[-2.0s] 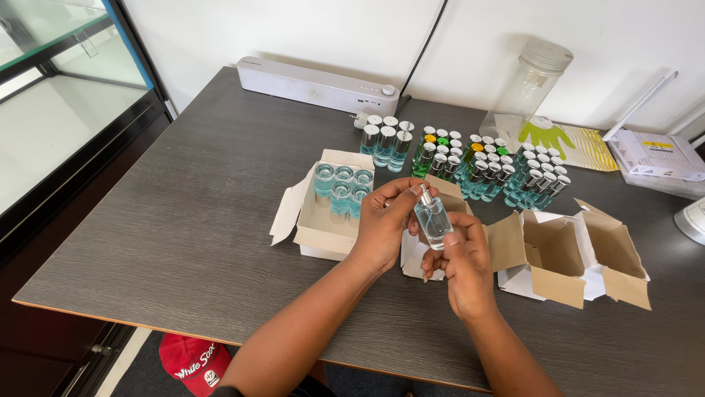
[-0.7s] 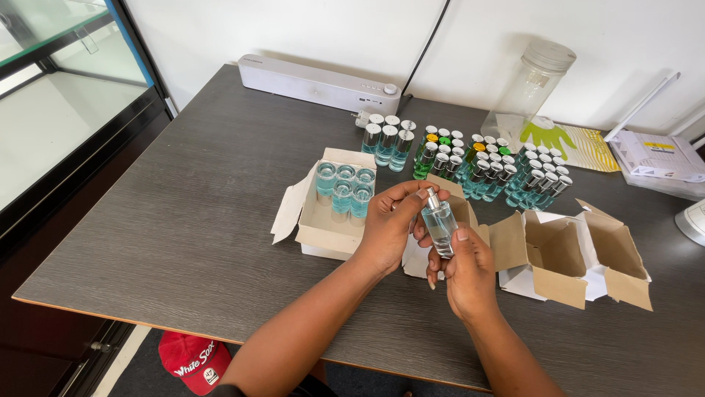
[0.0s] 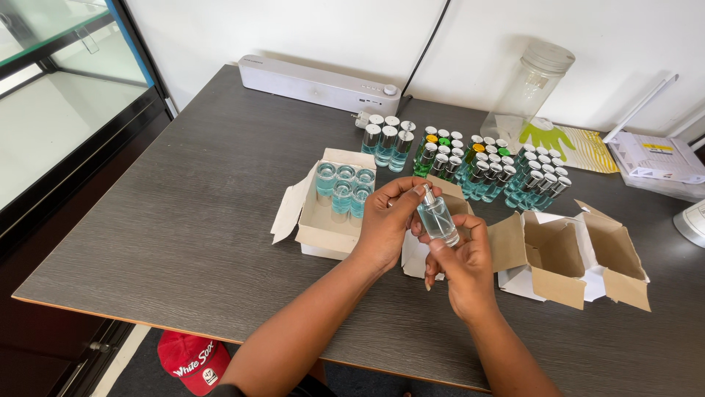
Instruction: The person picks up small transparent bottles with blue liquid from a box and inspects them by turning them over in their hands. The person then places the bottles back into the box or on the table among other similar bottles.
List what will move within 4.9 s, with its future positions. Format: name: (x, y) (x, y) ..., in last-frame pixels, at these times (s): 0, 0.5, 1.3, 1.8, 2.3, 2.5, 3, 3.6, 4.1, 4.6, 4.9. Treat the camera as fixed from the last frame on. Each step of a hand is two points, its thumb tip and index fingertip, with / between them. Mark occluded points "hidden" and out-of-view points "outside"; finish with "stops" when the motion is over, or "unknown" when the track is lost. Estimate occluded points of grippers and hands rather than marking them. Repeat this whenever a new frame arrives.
small glass bottle of blue liquid: (437, 221) (439, 223) (444, 224) (438, 227) (441, 225) (443, 225) (446, 228) (500, 196) (359, 184) (324, 187) (319, 195)
silver bottle cap: hidden hidden (397, 189) (415, 190) (424, 193) (428, 194) (431, 199) (476, 172) (337, 200) (330, 204) (326, 207)
left hand: (423, 189)/(431, 183) (425, 190)/(435, 183) (388, 190)/(400, 165) (416, 183)/(410, 172) (431, 191)/(410, 166) (431, 195)/(410, 168) (432, 200)/(414, 170) (469, 266)/(472, 259) (499, 371)/(490, 372) (494, 365)/(500, 367) (495, 361)/(483, 362)
right hand: (436, 242)/(450, 222) (444, 236)/(441, 226) (462, 233)/(446, 234) (450, 236)/(440, 234) (448, 238)/(446, 230) (455, 237)/(447, 234) (470, 233)/(446, 239) (514, 205)/(516, 200) (358, 190)/(366, 169) (318, 197)/(327, 175) (318, 202)/(327, 183)

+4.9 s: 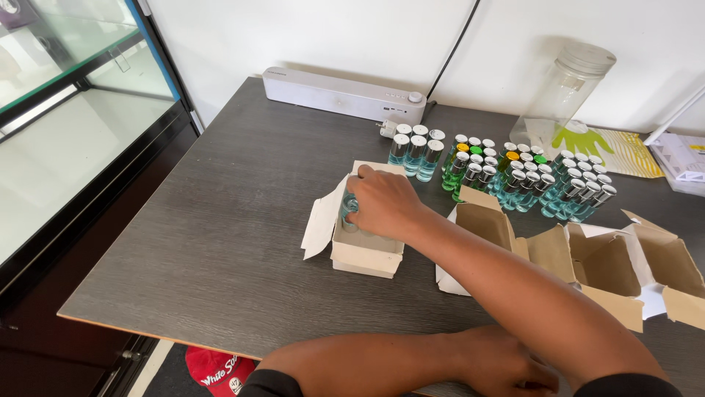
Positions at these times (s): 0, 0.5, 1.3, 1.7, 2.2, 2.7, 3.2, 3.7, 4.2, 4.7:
small glass bottle of blue liquid: (397, 158) (397, 158) (393, 156) (413, 151) (488, 187) (494, 232) (496, 238) (487, 249) stops
silver bottle cap: (400, 143) (400, 143) (395, 141) (419, 131) (496, 151) (490, 194) (494, 202) (481, 209) stops
left hand: (548, 390)/(532, 389) (529, 387)/(545, 390) (516, 371)/(498, 373) (546, 369)/(537, 361) (489, 228)/(491, 224) (498, 233)/(471, 185) (498, 230)/(479, 188) (477, 208)/(466, 189) (490, 210)/(470, 193) (481, 207)/(464, 194)
right hand: (351, 219)/(359, 199) (386, 138)/(387, 129) (401, 146)/(393, 141) (414, 142)/(415, 130) (504, 152)/(498, 132) (513, 212)/(511, 191) (479, 248)/(504, 223) (469, 259)/(500, 244) (471, 258)/(496, 253) (479, 258)/(494, 253)

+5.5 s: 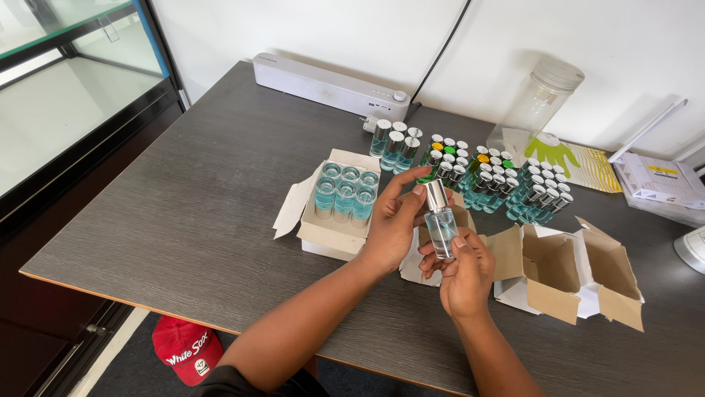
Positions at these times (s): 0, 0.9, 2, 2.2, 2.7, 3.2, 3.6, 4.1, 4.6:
silver bottle cap: (435, 196) (407, 202) (406, 210) stops
left hand: (421, 189)/(428, 172) (402, 179)/(408, 205) (426, 188)/(438, 192) stops
right hand: (457, 239)/(442, 241) (471, 236)/(434, 239) (426, 244)/(462, 235) (428, 243)/(460, 233) (434, 245)/(446, 242) (457, 241)/(435, 251) (440, 247)/(450, 223) (423, 251)/(452, 236) (437, 250)/(450, 238)

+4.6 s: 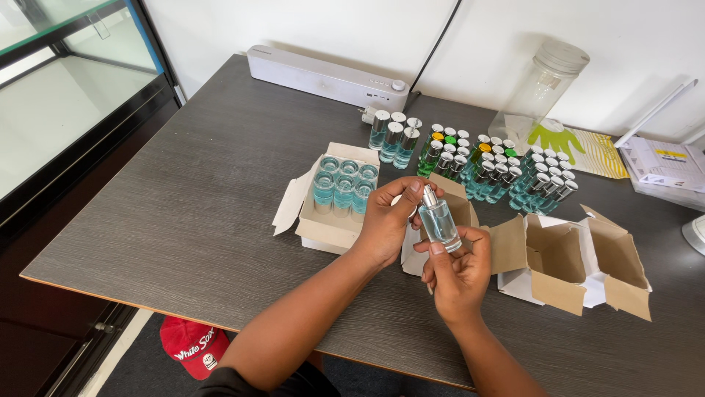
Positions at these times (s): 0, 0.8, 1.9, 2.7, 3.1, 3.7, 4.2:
right hand: (437, 244)/(451, 231) (468, 240)/(436, 245) (438, 243)/(454, 227) (463, 240)/(446, 238) (473, 240)/(435, 239) (431, 245)/(452, 235) (447, 241)/(441, 240)

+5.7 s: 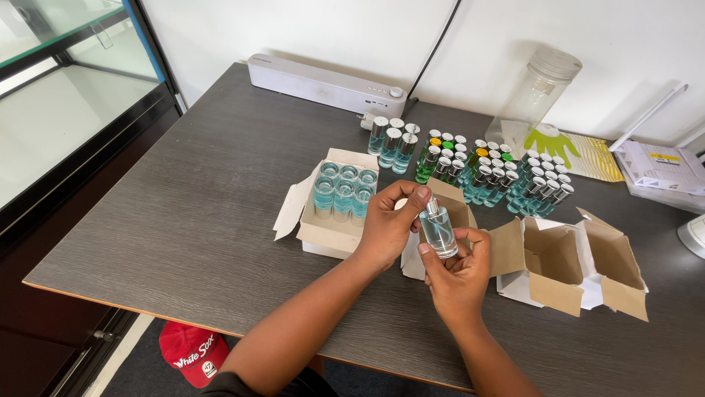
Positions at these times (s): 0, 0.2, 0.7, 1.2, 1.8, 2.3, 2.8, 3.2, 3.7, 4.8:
right hand: (423, 247)/(452, 240) (424, 247)/(452, 240) (429, 247)/(453, 238) (444, 243)/(450, 238) (473, 238)/(434, 250) (438, 245)/(466, 229) (433, 246)/(452, 235) (448, 240)/(441, 237) (467, 237)/(429, 238) (449, 241)/(438, 248)

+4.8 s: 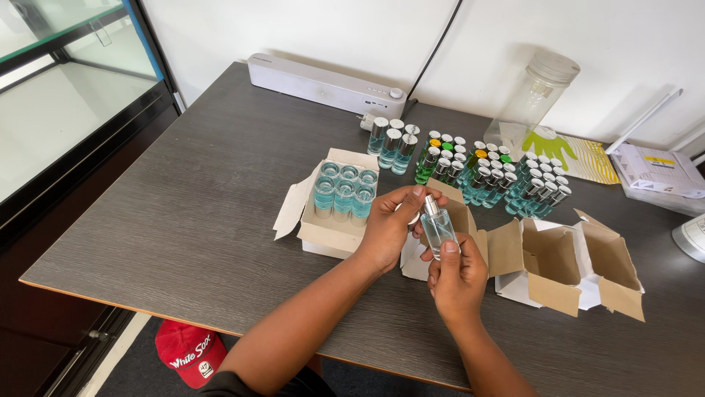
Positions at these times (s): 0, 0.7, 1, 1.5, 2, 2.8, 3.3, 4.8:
left hand: (423, 187)/(440, 200) (431, 189)/(431, 197) (434, 191)/(434, 196) stops
right hand: (449, 241)/(439, 248) (435, 243)/(451, 234) (438, 241)/(469, 235) (432, 243)/(466, 237) (432, 244)/(459, 239) (464, 243)/(436, 253) (439, 244)/(456, 227) (460, 242)/(434, 249)

